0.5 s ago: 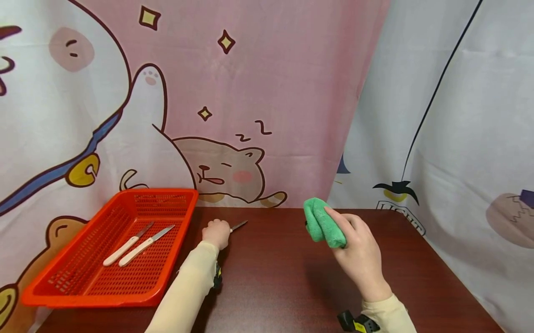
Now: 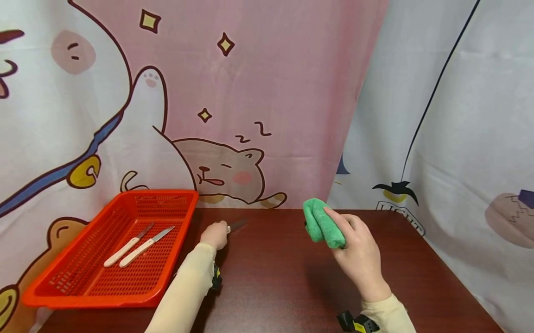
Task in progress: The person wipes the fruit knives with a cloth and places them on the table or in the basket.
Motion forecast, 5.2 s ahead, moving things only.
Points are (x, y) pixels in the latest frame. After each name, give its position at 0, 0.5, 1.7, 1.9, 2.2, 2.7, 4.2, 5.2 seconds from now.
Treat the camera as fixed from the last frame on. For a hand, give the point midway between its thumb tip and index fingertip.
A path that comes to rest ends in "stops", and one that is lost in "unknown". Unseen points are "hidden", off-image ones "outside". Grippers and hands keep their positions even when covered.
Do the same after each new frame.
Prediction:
white-handled fruit knife: (229, 229) (235, 227) (268, 223) (270, 225) (272, 234) (275, 241) (268, 237) (268, 241)
folded green cloth: (322, 223) (321, 223) (311, 229) (303, 234) (293, 241) (288, 246) (310, 230) (290, 242)
left hand: (233, 233) (239, 232) (275, 231) (277, 235) (280, 240) (282, 245) (275, 245) (277, 245)
right hand: (336, 225) (335, 226) (324, 230) (317, 235) (306, 241) (300, 244) (325, 231) (301, 240)

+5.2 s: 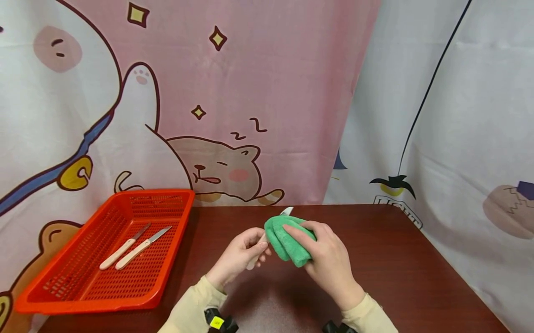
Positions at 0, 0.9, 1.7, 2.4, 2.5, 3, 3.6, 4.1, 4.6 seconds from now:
white-handled fruit knife: (266, 240) (267, 238) (264, 234) (266, 239) (265, 240) (266, 242) (266, 242) (262, 239) (258, 228)
folded green cloth: (289, 240) (308, 221) (308, 229) (286, 244) (285, 244) (284, 243) (296, 231) (315, 221) (312, 223)
left hand: (276, 244) (276, 245) (273, 242) (275, 241) (275, 242) (277, 244) (276, 247) (272, 244) (260, 232)
right hand: (299, 238) (321, 223) (323, 229) (298, 241) (296, 242) (294, 241) (308, 232) (329, 223) (326, 225)

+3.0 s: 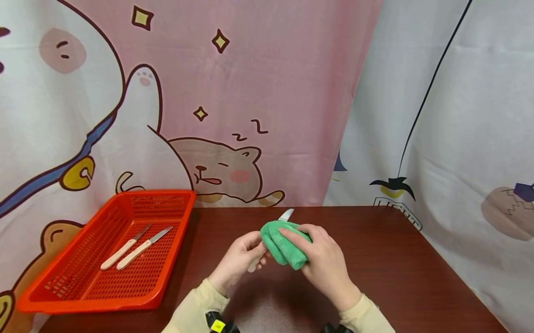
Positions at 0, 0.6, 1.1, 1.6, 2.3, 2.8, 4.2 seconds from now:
white-handled fruit knife: (267, 242) (267, 243) (263, 239) (259, 229) (266, 222) (268, 223) (264, 221)
folded green cloth: (285, 243) (297, 232) (315, 221) (312, 224) (293, 236) (292, 236) (324, 220)
left hand: (277, 244) (277, 248) (273, 245) (261, 233) (267, 221) (271, 222) (264, 219)
right hand: (295, 241) (309, 232) (329, 224) (327, 226) (308, 237) (304, 237) (337, 221)

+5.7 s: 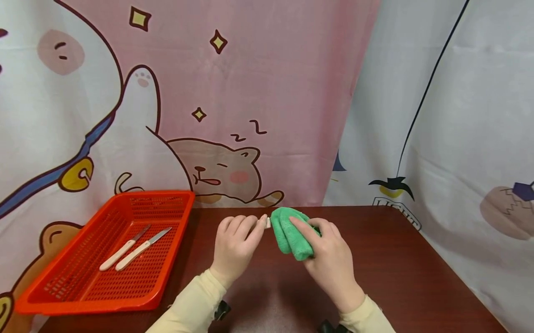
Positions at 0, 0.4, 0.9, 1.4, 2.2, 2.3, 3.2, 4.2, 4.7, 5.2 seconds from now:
white-handled fruit knife: (268, 223) (264, 222) (263, 222) (262, 221) (266, 221) (266, 221) (267, 224) (251, 214) (226, 197) (188, 191)
folded green cloth: (293, 232) (305, 227) (319, 221) (317, 223) (289, 235) (290, 234) (297, 232) (319, 232) (320, 236) (327, 238)
left hand: (269, 221) (267, 220) (265, 220) (264, 219) (268, 219) (269, 220) (269, 221) (254, 212) (229, 197) (191, 194)
right hand: (305, 234) (319, 231) (331, 223) (330, 225) (302, 235) (301, 235) (308, 235) (334, 235) (334, 238) (340, 239)

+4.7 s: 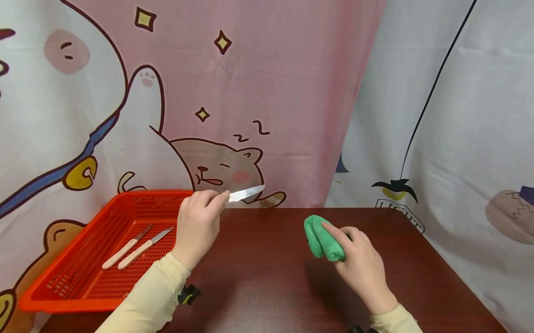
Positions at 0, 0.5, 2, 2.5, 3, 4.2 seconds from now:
white-handled fruit knife: (229, 197) (192, 191) (155, 233) (155, 243) (157, 252) (157, 252)
folded green cloth: (323, 238) (330, 239) (320, 247) (312, 247) (309, 245) (293, 247)
left hand: (232, 198) (194, 194) (159, 238) (164, 245) unknown
right hand: (337, 240) (342, 241) (331, 248) (324, 248) (320, 245) (305, 245)

